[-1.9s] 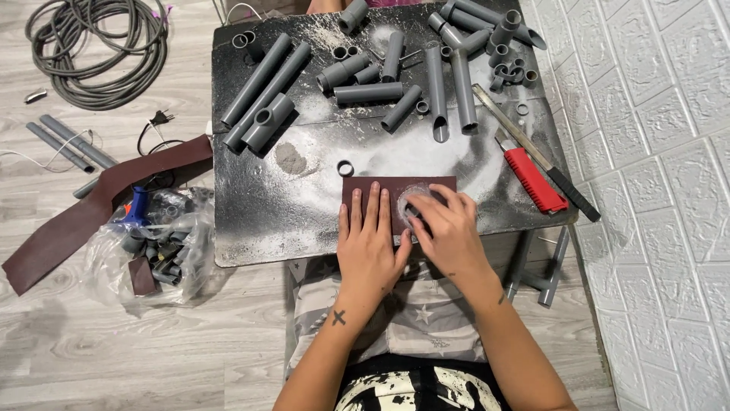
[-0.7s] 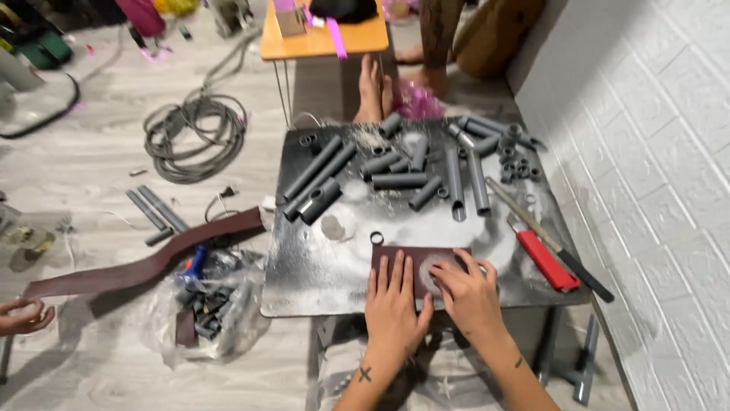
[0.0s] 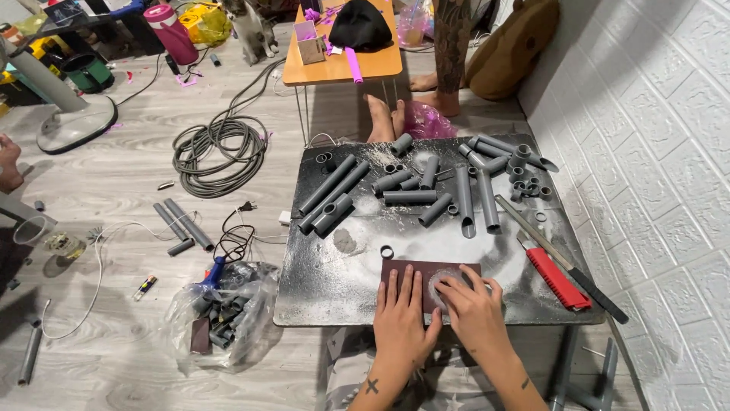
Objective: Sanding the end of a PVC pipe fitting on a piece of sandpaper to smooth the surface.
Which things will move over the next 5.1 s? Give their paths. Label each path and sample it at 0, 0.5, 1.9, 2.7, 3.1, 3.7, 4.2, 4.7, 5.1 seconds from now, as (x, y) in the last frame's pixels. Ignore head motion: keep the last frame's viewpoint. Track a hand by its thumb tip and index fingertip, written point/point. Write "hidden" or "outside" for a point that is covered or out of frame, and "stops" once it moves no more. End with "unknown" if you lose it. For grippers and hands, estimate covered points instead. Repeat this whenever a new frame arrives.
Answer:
right hand: (448, 302)/(437, 285) (448, 303)/(441, 288) (441, 294)/(448, 282) (434, 297)/(442, 282) (437, 292)/(444, 280) (436, 293)/(445, 283) (442, 306)/(438, 286) (442, 296)/(435, 284) (450, 300)/(441, 290)

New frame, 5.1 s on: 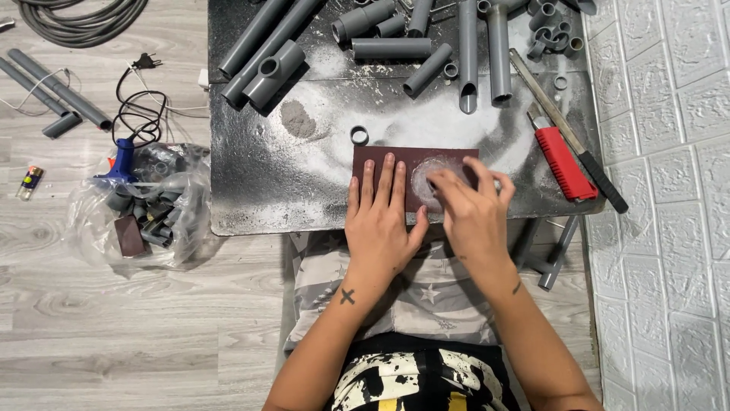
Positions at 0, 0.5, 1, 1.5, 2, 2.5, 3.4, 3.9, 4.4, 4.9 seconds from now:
small gray PVC ring: (435, 183) (421, 178) (433, 182) (426, 182) (438, 180) (430, 189) (430, 173) (436, 186) (419, 185) (429, 172)
right hand: (437, 188)/(427, 176) (424, 183)/(414, 170) (436, 187)/(428, 175) (421, 182)/(427, 154) (433, 181)/(441, 152) (427, 193)/(426, 168) (429, 178)/(423, 165) (436, 193)/(430, 181) (423, 191)/(411, 179) (431, 177)/(422, 164)

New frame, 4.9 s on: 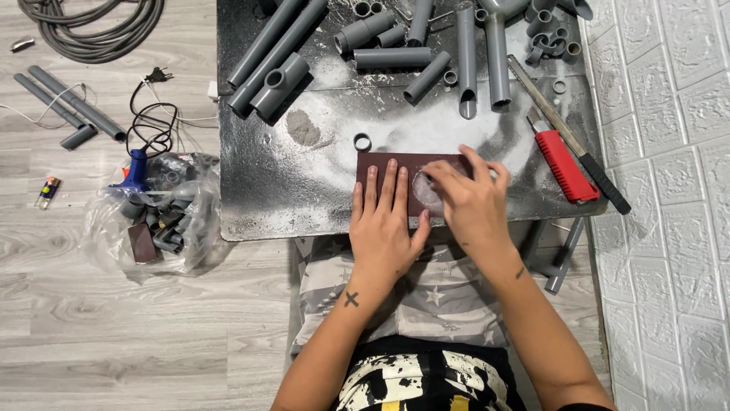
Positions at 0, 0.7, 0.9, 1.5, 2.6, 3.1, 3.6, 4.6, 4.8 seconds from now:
small gray PVC ring: (430, 176) (420, 182) (435, 187) (423, 182) (420, 186) (436, 189) (423, 196) (430, 194) (432, 183)
right hand: (432, 181)/(423, 169) (425, 186)/(415, 176) (437, 193)/(427, 181) (427, 185)/(416, 175) (423, 191)/(412, 181) (435, 192)/(429, 181) (424, 198)/(414, 188) (430, 196)/(422, 185) (432, 187)/(425, 175)

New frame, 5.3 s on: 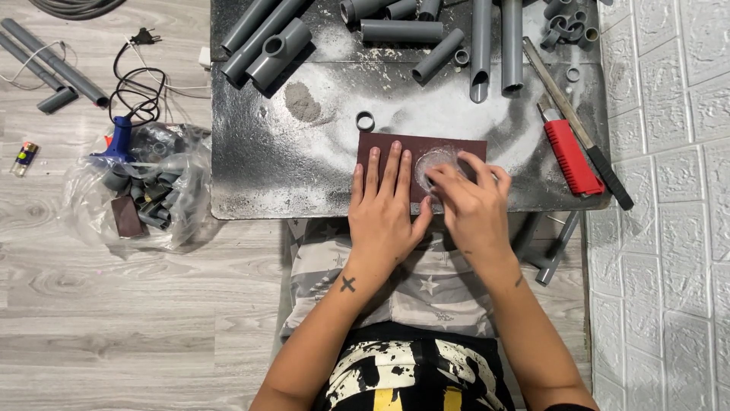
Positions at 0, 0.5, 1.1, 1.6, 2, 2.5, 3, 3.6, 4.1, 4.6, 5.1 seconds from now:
right hand: (433, 182)/(425, 170) (430, 173)/(423, 160) (431, 184)/(422, 172) (431, 170)/(423, 159) (430, 169)/(425, 159) (438, 179)/(433, 166) (431, 182)/(423, 169) (442, 172)/(431, 159) (441, 184)/(425, 172) (427, 176)/(419, 162) (435, 180)/(444, 150)

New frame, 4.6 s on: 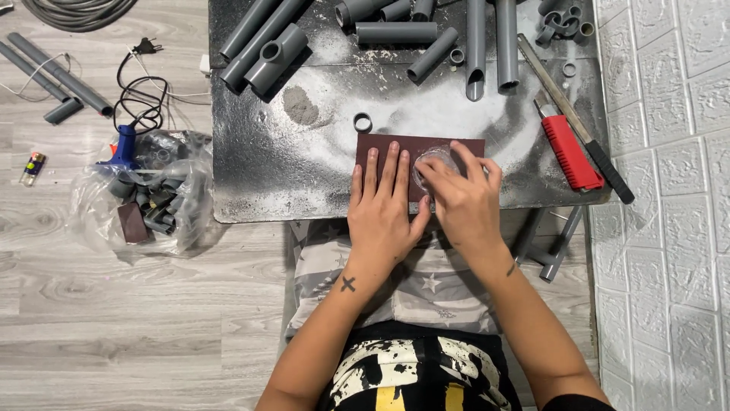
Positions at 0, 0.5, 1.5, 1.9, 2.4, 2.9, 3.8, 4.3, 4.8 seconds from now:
right hand: (424, 177)/(415, 163) (432, 180)/(439, 150) (435, 178)/(423, 171) (441, 178)/(428, 170) (436, 173)/(425, 167) (439, 179)/(428, 174) (442, 171)/(429, 164) (437, 177)/(426, 168) (440, 181)/(426, 172)

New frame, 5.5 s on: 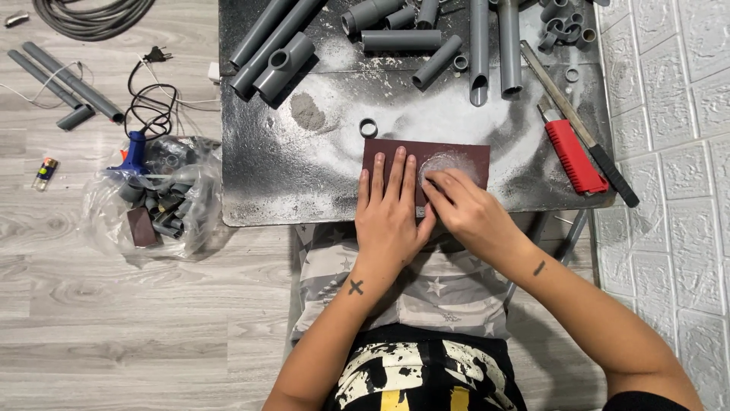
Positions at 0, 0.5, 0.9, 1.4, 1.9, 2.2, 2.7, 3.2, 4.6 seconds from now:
small gray PVC ring: (429, 182) (429, 175) (430, 179) (434, 170) (440, 168) (430, 169) (441, 172) (443, 181) (438, 180)
right hand: (435, 186)/(422, 180) (433, 182)/(422, 173) (431, 187)/(421, 176) (436, 178)/(427, 169) (439, 176)/(431, 165) (433, 177)/(424, 168) (442, 179)/(434, 171) (444, 190)/(435, 180) (435, 186)/(434, 165)

